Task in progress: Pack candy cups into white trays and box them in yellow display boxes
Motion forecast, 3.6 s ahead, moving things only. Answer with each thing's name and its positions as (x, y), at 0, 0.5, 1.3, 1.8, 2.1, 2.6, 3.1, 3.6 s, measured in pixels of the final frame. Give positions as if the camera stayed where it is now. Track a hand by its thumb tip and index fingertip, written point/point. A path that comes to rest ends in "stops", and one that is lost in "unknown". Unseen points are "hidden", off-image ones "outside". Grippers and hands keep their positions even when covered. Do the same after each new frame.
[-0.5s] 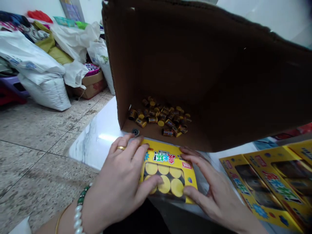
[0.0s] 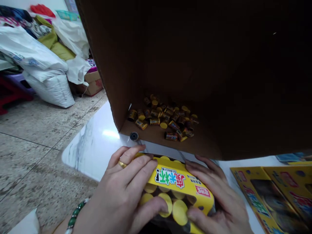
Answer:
left hand: (162, 200)/(161, 165) (175, 194)/(163, 167) (171, 185)/(169, 155) (162, 181)/(162, 155) (162, 183)/(163, 154) (157, 174)/(159, 162) (156, 175)/(158, 163) (153, 177)/(157, 164)
right hand: (187, 206)/(191, 172) (190, 202)/(187, 165) (193, 191)/(183, 162) (192, 186)/(193, 160) (195, 191)/(194, 167) (197, 192)/(186, 163) (201, 196)/(188, 167) (209, 205)/(188, 167)

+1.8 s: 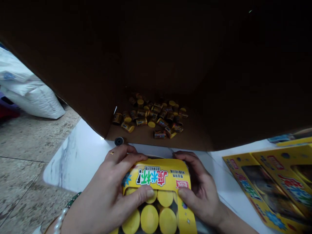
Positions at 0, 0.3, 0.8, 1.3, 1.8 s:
left hand: (146, 187)/(146, 159) (146, 189)/(146, 158) (140, 181)/(142, 168) (139, 182)/(141, 168) (136, 185)/(139, 170)
right hand: (178, 187)/(179, 158) (181, 192)/(179, 166) (181, 195)/(172, 163) (185, 198)/(173, 167) (192, 207)/(173, 167)

